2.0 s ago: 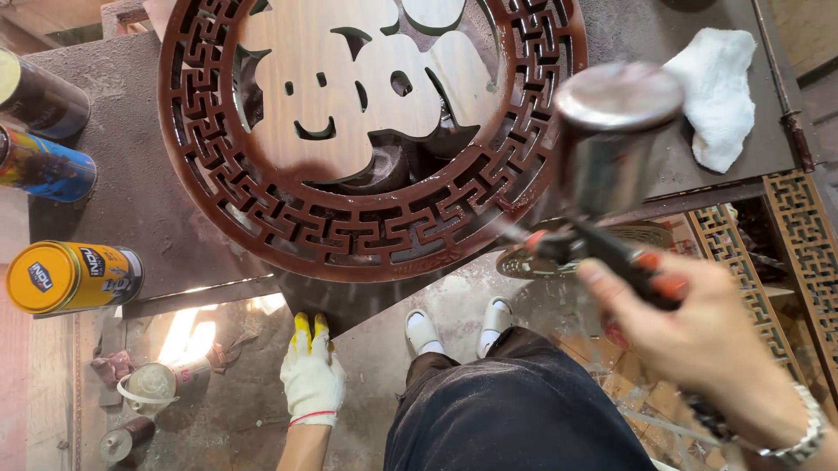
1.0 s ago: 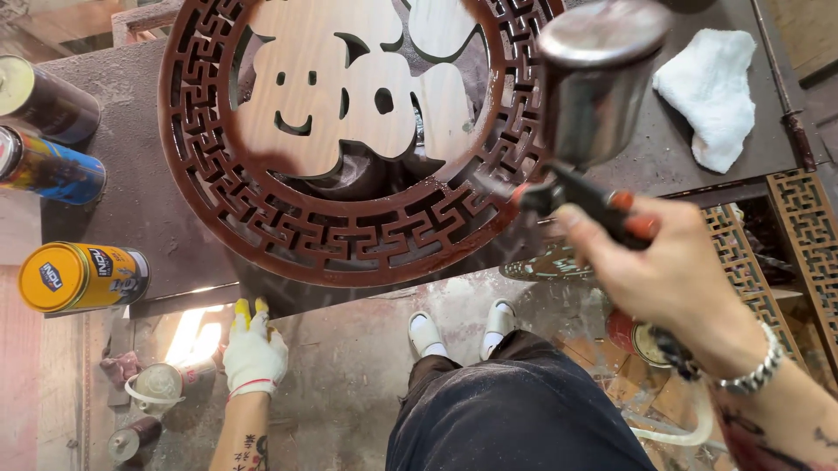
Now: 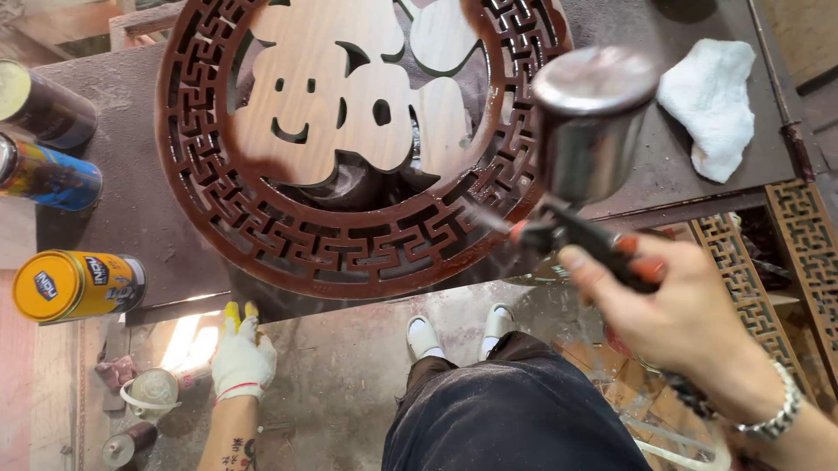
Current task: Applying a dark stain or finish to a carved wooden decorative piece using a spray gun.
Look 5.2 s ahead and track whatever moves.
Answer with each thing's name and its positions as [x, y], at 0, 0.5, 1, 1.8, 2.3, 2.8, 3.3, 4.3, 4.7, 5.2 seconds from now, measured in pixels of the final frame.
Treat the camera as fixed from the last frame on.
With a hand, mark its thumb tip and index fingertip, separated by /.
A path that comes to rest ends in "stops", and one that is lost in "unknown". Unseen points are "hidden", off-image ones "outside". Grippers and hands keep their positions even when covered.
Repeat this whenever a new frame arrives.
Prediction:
spray gun with metal cup: [587, 181] [595, 194] [619, 194] [628, 151] [624, 145] [614, 138] [617, 141] [608, 149] [629, 159] [673, 137]
dark square turntable board: [259, 294] [257, 294] [259, 294] [231, 307] stops
left hand: [259, 341]/[254, 310] [258, 340]/[250, 309] [257, 340]/[251, 307] [459, 363]/[455, 322] [483, 306]/[494, 300] [488, 308]/[504, 310] [490, 315]/[501, 303] [495, 320]/[499, 299] [494, 324]/[502, 303] [485, 323]/[494, 306]
right hand: [576, 271]/[587, 296] [587, 290]/[588, 305] [607, 285]/[612, 303] [598, 231]/[600, 254] [608, 218]/[608, 251] [594, 218]/[595, 237] [594, 218]/[594, 234] [592, 233]/[599, 260] [615, 244]/[618, 266] [643, 212]/[642, 242]

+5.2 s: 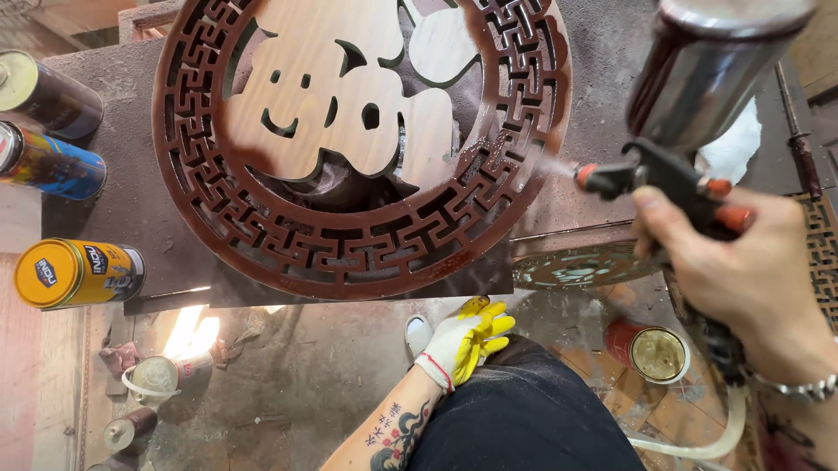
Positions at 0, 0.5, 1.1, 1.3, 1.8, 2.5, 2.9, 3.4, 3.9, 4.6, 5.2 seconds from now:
spray gun with metal cup: [678, 131] [690, 106] [646, 148] [551, 177] [509, 183] [607, 140] [592, 167] [557, 198] [505, 219] [505, 211] [541, 213]
round carved wooden panel: [361, 99] [361, 99] [353, 99] [344, 96] [346, 99] [353, 99] [350, 94] [345, 97] stops
dark square turntable board: [236, 288] [236, 288] [399, 308] [372, 311] [359, 313] [361, 315] [334, 311] [319, 311] [323, 313] [343, 314] [354, 311]
left hand: [484, 317]/[493, 300] [503, 294]/[510, 291] [413, 347]/[419, 330] [375, 347]/[383, 334] [362, 348]/[370, 337] [365, 349]/[371, 338] [331, 341]/[340, 333] [309, 337]/[321, 331] [315, 340]/[326, 333] [338, 345]/[348, 338] [353, 344]/[364, 335]
right hand: [645, 206]/[642, 237] [665, 176]/[658, 201] [620, 232]/[623, 252] [542, 268]/[560, 295] [507, 277]/[519, 296] [586, 223]/[597, 248] [582, 256]/[586, 272] [554, 290]/[564, 312] [508, 314]/[503, 321] [504, 305]/[501, 312] [534, 308]/[534, 316]

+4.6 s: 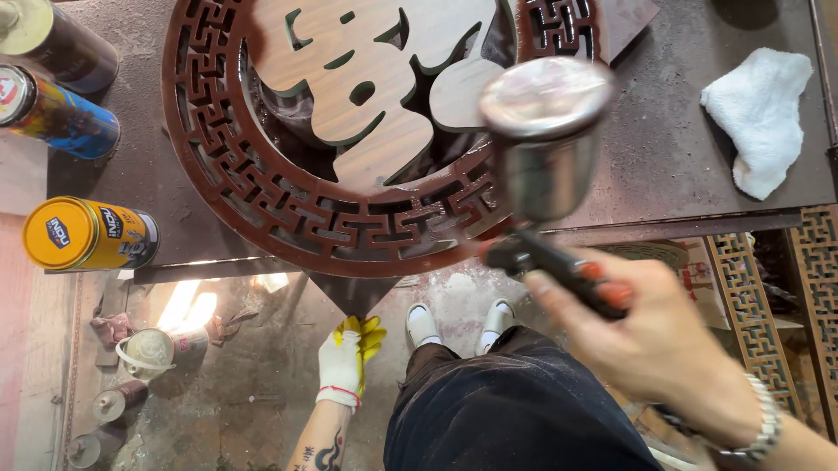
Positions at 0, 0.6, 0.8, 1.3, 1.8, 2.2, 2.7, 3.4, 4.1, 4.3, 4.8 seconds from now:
spray gun with metal cup: [547, 199] [585, 205] [583, 206] [553, 206] [692, 160] [631, 170] [619, 168] [638, 156] [609, 151] [637, 147] [644, 164]
round carved wooden panel: [382, 72] [392, 72] [391, 73] [386, 74] [400, 64] [396, 61] [394, 62] stops
dark square turntable board: [356, 294] [370, 293] [370, 294] [367, 293] [365, 287] [334, 281] [297, 273] [275, 268] stops
left hand: [349, 325]/[359, 319] [365, 325]/[376, 317] [365, 323]/[375, 317] [364, 322]/[374, 315] [356, 321]/[363, 311] [314, 302]/[327, 301] [282, 300]/[293, 297] [332, 352]/[344, 347] [341, 356]/[350, 353] stops
right hand: [539, 295]/[533, 302] [569, 301]/[567, 310] [565, 303]/[567, 318] [544, 303]/[544, 313] [661, 240]/[661, 286] [610, 256]/[616, 284] [598, 254]/[605, 279] [602, 256]/[611, 277] [577, 247]/[586, 271] [601, 240]/[611, 264] [595, 267]/[603, 282]

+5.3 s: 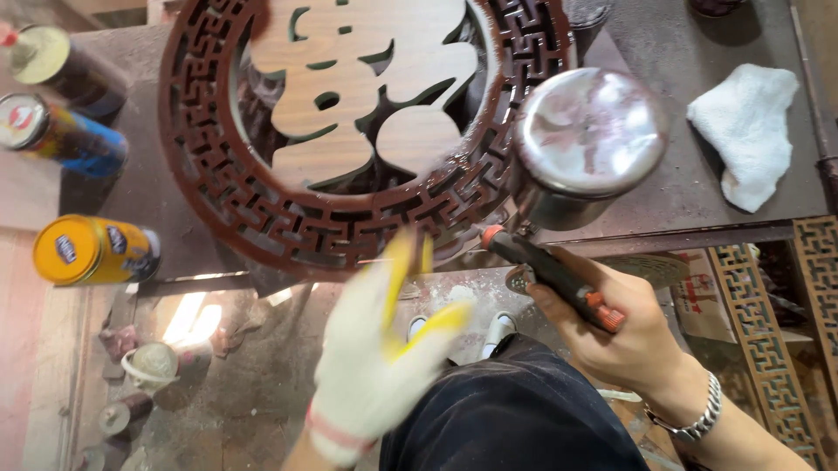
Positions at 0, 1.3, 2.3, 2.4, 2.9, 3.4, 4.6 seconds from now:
spray gun with metal cup: [570, 209] [662, 179] [669, 179] [628, 200] [654, 184] [626, 195] [560, 219]
left hand: [462, 323]/[417, 248] [396, 386]/[400, 385] [393, 389]/[395, 402] stops
right hand: [542, 302]/[538, 264] [615, 268]/[616, 266] [619, 265]/[621, 276] [595, 289]/[601, 304] [605, 266]/[614, 284] [589, 282]/[600, 300] [546, 305]/[561, 332]

